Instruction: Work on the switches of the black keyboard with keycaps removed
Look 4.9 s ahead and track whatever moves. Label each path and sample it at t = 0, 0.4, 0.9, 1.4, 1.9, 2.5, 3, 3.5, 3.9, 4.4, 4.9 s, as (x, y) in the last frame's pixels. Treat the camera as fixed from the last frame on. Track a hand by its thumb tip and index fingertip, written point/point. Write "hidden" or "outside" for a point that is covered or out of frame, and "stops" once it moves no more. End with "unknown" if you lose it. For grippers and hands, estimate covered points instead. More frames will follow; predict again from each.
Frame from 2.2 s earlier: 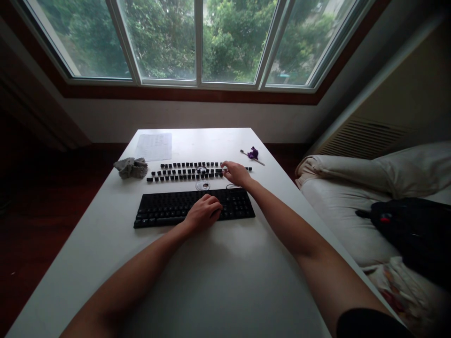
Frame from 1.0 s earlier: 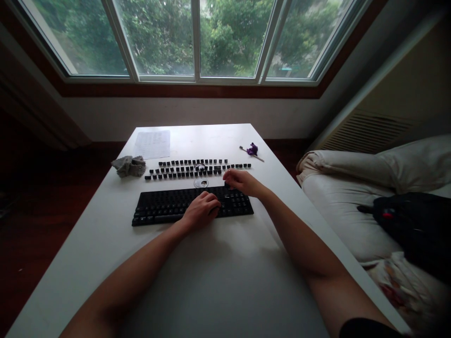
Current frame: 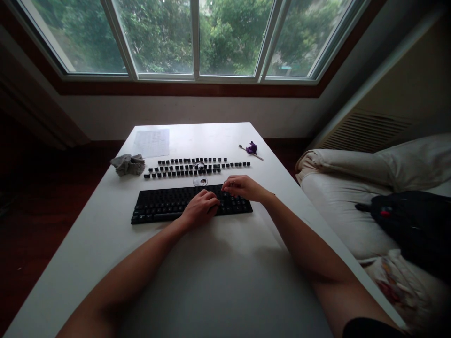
left hand: (217, 207)/(220, 207) (217, 207)/(220, 207) (217, 207)/(220, 208) (214, 204)/(218, 197) (212, 200)/(217, 195) (213, 198)/(216, 192) (210, 194)/(210, 188) stops
right hand: (225, 190)/(224, 192) (232, 185)/(230, 187) (234, 186)/(231, 187) (233, 185)/(229, 186) (226, 187)/(222, 188) (226, 184)/(223, 186) (227, 179)/(226, 187) (217, 196)/(211, 191) (216, 200)/(213, 194) stops

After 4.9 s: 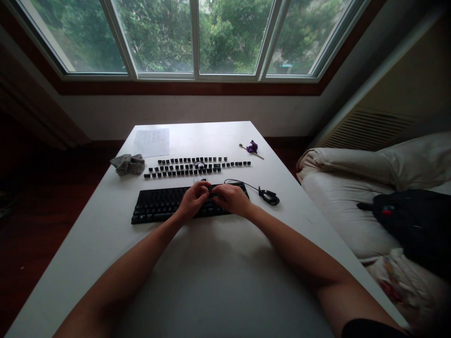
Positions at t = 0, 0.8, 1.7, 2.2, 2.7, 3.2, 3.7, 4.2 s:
black keycap: (211, 192) (211, 191) (227, 166) (224, 169) stops
left hand: (210, 194)/(211, 186) (212, 196)/(212, 188) (212, 201)/(216, 197) (212, 201)/(216, 199) (212, 200)/(216, 199) (215, 206)/(219, 205) (221, 215)/(228, 205) (219, 214)/(228, 206)
right hand: (214, 199)/(213, 194) (214, 198)/(213, 195) (228, 170)/(228, 166) (224, 171)/(224, 167) (225, 170)/(224, 166) (231, 166)/(224, 164) (236, 169)/(232, 172) (234, 177)/(229, 174)

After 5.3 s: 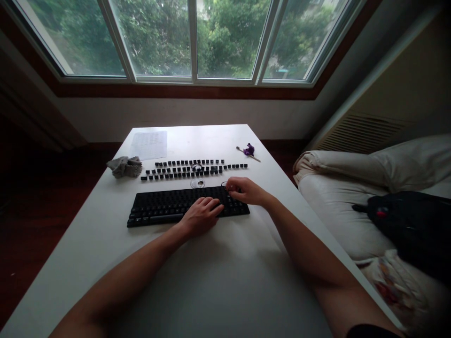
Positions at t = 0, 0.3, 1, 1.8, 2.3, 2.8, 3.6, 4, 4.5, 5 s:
left hand: (216, 217)/(224, 208) (216, 217)/(225, 208) (216, 217)/(224, 208) (215, 206)/(215, 196) (213, 205)/(219, 201) (209, 199)/(213, 194) (210, 199)/(206, 191) (211, 199)/(207, 191) stops
right hand: (232, 193)/(229, 192) (232, 195)/(223, 191) (237, 173)/(244, 184) (241, 175)/(246, 186) (232, 183)/(239, 195) (234, 180)/(240, 192) (214, 200)/(211, 195) stops

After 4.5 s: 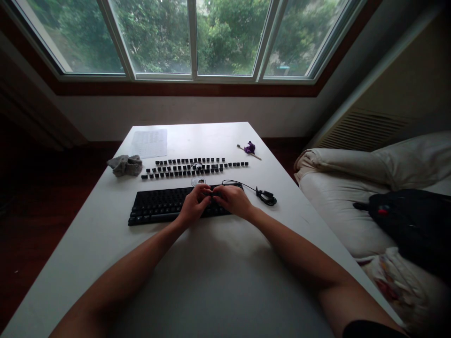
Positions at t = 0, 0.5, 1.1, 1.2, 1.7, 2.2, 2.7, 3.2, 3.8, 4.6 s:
black keycap: hidden hidden hidden hidden hidden hidden hidden (213, 193) (212, 193) (227, 168)
left hand: (210, 198)/(209, 189) (210, 198)/(211, 190) (210, 199)/(211, 192) (210, 198)/(211, 192) (210, 199)/(211, 192) (210, 199)/(211, 193) (209, 199)/(211, 194) (210, 200)/(211, 194) (210, 199)/(211, 195) (212, 206)/(216, 205)
right hand: (215, 198)/(215, 193) (215, 199)/(215, 194) (215, 199)/(214, 194) (215, 199)/(214, 194) (216, 198)/(216, 193) (216, 199)/(215, 193) (216, 199)/(215, 194) (215, 199)/(214, 194) (215, 199)/(214, 193) (230, 171)/(230, 167)

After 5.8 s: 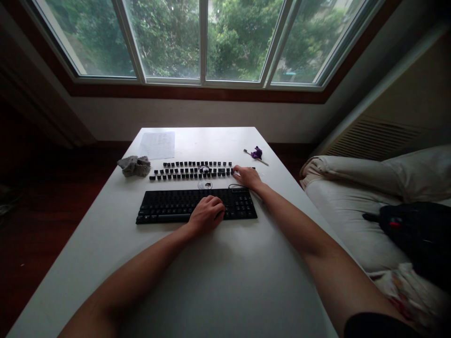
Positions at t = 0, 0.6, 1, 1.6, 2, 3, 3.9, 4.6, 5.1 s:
right hand: (235, 174)/(235, 171) (236, 175)/(235, 170) (243, 162)/(242, 167) (243, 166)/(245, 172) (237, 171)/(240, 177) (232, 182)/(233, 188) (255, 170)/(260, 179) (252, 171)/(255, 180) (260, 167)/(262, 176)

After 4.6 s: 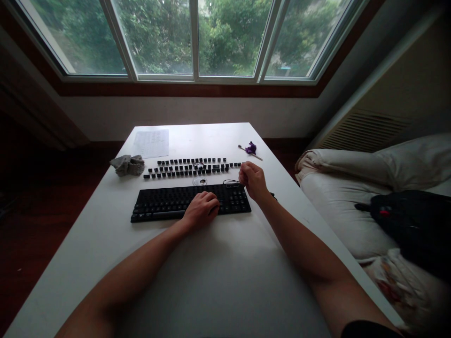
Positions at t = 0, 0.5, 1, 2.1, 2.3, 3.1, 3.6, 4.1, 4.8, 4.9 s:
black keycap: hidden hidden hidden hidden hidden (214, 191) (231, 168) stops
left hand: (218, 208)/(219, 208) (218, 208)/(219, 208) (217, 207)/(219, 200) (210, 197)/(217, 194) (211, 196)/(212, 187) (211, 198)/(212, 195) (212, 203)/(215, 203) (218, 208)/(220, 209) stops
right hand: (242, 165)/(246, 174) (250, 161)/(253, 170) (247, 164)/(250, 173) (241, 169)/(243, 180) (221, 186)/(223, 189) (218, 194)/(216, 189) (233, 172)/(233, 168) stops

